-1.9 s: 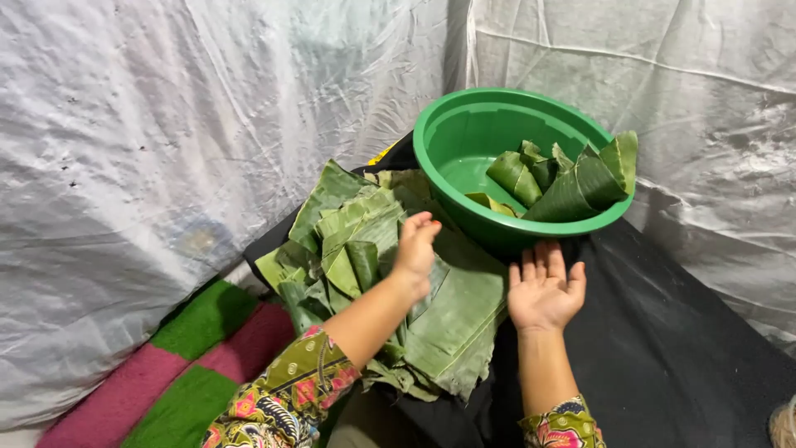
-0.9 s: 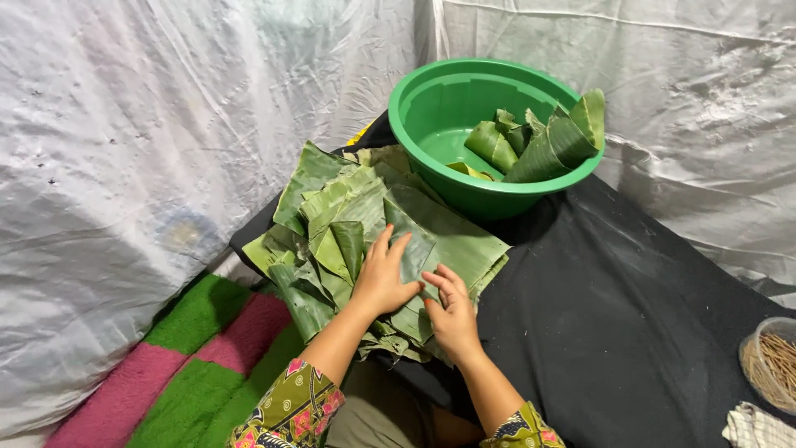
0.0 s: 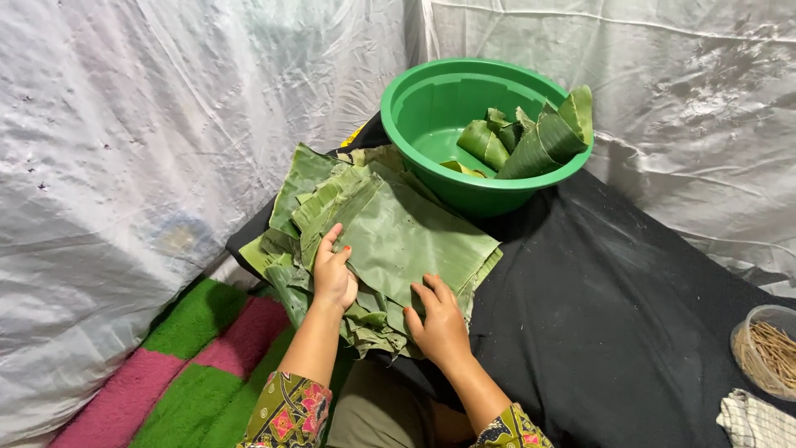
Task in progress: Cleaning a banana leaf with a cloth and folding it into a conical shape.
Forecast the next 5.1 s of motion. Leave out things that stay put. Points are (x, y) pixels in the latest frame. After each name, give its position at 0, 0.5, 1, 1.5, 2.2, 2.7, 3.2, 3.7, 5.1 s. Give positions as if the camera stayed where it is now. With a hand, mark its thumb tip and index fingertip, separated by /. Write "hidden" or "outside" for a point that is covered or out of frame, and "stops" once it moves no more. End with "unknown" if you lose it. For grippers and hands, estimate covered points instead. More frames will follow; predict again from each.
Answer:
square banana leaf piece: (414, 243) (411, 247) (412, 240) (412, 245) (412, 246) (412, 246) (415, 246) (445, 253) (626, 334)
left hand: (346, 247)/(336, 224) (345, 247)/(337, 226) (348, 250)/(339, 225) (351, 263)/(339, 219) (352, 276)/(355, 247) (353, 276)/(352, 245) (354, 274)/(354, 245) (381, 276)/(381, 241) (556, 353)/(563, 313)
right hand: (408, 308)/(415, 285) (415, 311)/(422, 278) (452, 306)/(439, 290) (452, 303)/(452, 284) (449, 300)/(454, 276) (455, 302)/(463, 271) (459, 300)/(469, 271) (497, 307)/(508, 273) (678, 415)/(703, 383)

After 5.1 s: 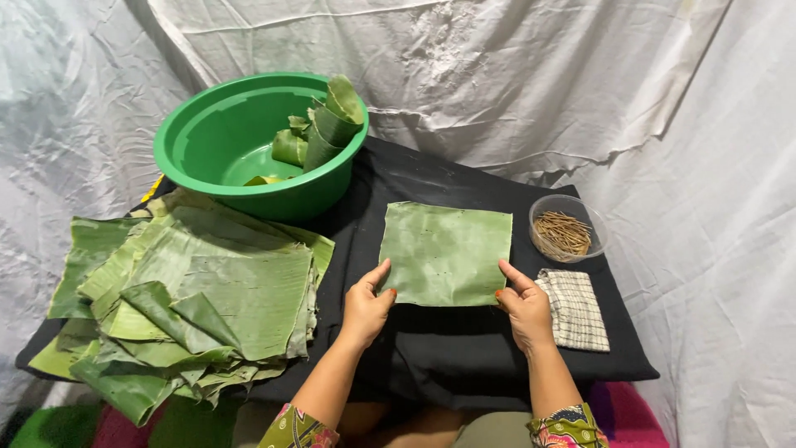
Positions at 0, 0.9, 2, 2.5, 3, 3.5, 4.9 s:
square banana leaf piece: (445, 255) (458, 271) stops
folded white checked cloth: (573, 309) (573, 309) (573, 309) (573, 309) (573, 309) (573, 298) (449, 282)
left hand: (393, 296)/(389, 261) (415, 308)/(413, 282) (420, 308)/(410, 284) (418, 308)/(409, 283) stops
right hand: (499, 296)/(505, 264) (515, 308)/(514, 279) (503, 304)/(503, 288) (496, 301)/(503, 283) (496, 301)/(504, 282) (542, 296)/(557, 275) (427, 302)/(425, 273)

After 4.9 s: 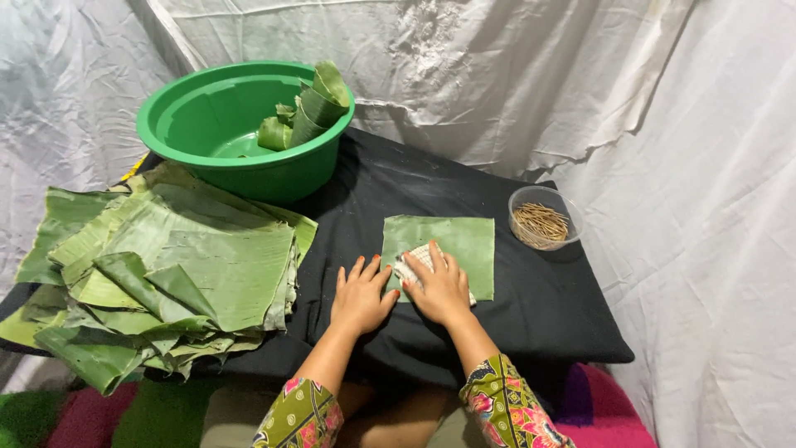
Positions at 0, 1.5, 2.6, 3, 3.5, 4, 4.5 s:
folded white checked cloth: (430, 271) (454, 267) (463, 256) (464, 258) (425, 259) (457, 252) (463, 254)
right hand: (407, 284)/(406, 257) (429, 271)/(436, 246) (441, 257)/(450, 235) (442, 260)/(450, 237) (404, 268)/(407, 243) (435, 254)/(442, 231) (442, 255)/(450, 233)

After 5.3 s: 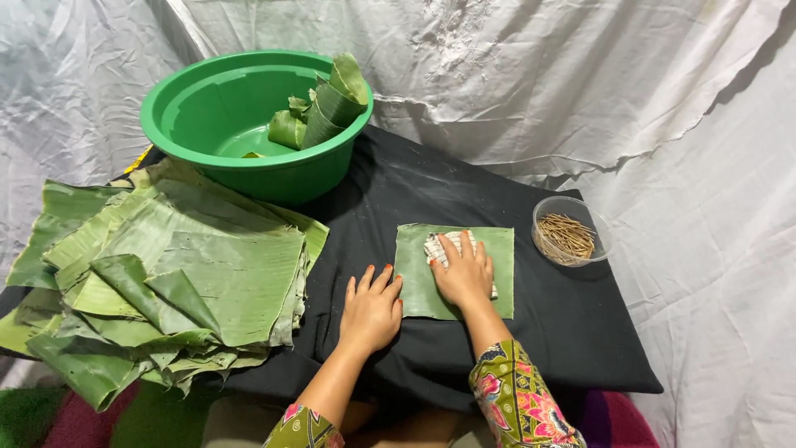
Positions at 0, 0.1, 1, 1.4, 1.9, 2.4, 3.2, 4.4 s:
folded white checked cloth: (458, 261) (464, 260) (455, 270) (456, 272) (482, 275) (481, 277) (473, 268) (460, 273)
right hand: (434, 262)/(441, 238) (440, 261)/(448, 236) (431, 275)/(436, 249) (431, 278)/(439, 251) (459, 276)/(469, 252) (458, 277)/(467, 255) (451, 270)/(460, 246) (441, 278)/(452, 258)

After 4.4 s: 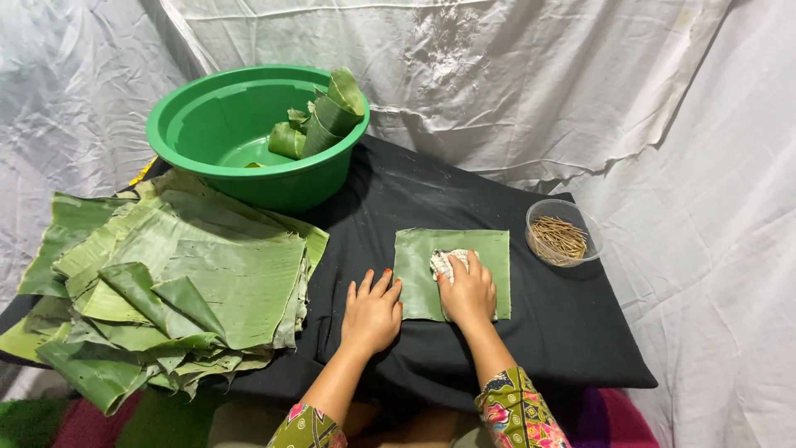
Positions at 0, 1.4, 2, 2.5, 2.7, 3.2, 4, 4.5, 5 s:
folded white checked cloth: (459, 274) (464, 275) (422, 275) (442, 281) (452, 281) (451, 269) (442, 265) (448, 269) (412, 264)
left hand: (397, 303)/(398, 283) (486, 290)/(486, 264) (445, 291)/(441, 267) (477, 302)/(465, 279) (475, 293)/(472, 269) (480, 284)/(471, 256) (470, 279)/(460, 254) (476, 286)/(466, 258) (438, 279)/(425, 252)
right hand: (440, 279)/(450, 260) (502, 292)/(502, 273) stops

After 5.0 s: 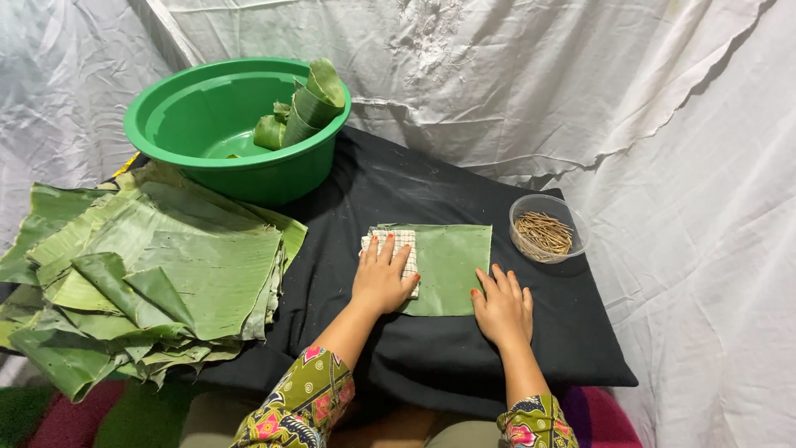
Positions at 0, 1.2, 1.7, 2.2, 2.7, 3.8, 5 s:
folded white checked cloth: (391, 261) (397, 273) (400, 272) (432, 272) (409, 266) (407, 250) (428, 273)
left hand: (416, 276)/(405, 249) (423, 289)/(414, 260) (428, 288)/(417, 260) (461, 290)/(452, 262) (435, 282)/(427, 254) (434, 264)/(427, 238) (454, 296)/(455, 273)

